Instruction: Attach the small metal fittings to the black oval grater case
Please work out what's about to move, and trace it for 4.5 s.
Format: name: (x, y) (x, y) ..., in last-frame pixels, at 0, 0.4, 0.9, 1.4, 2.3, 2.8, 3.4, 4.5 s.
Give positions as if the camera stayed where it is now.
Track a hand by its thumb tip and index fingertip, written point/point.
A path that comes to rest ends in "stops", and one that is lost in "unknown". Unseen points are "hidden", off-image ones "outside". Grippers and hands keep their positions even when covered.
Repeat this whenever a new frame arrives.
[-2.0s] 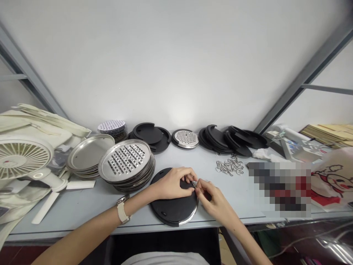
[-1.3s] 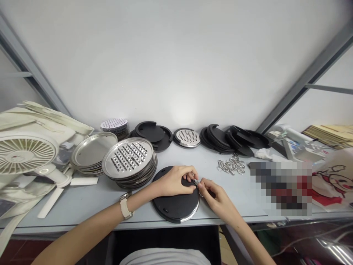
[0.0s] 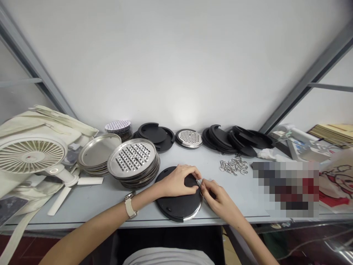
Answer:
left hand: (197, 188)/(202, 181) (197, 188)/(202, 182) (197, 189)/(203, 181) (197, 188)/(202, 181) (196, 186)/(201, 177) (196, 184)/(201, 177) (196, 185)/(201, 176) (194, 183)/(197, 173)
right hand: (200, 185)/(206, 197) (200, 184)/(201, 195) (200, 184)/(204, 196) (201, 183)/(207, 196) (197, 182)/(199, 194) (199, 182)/(204, 194) (199, 181)/(203, 194) (198, 177)/(205, 188)

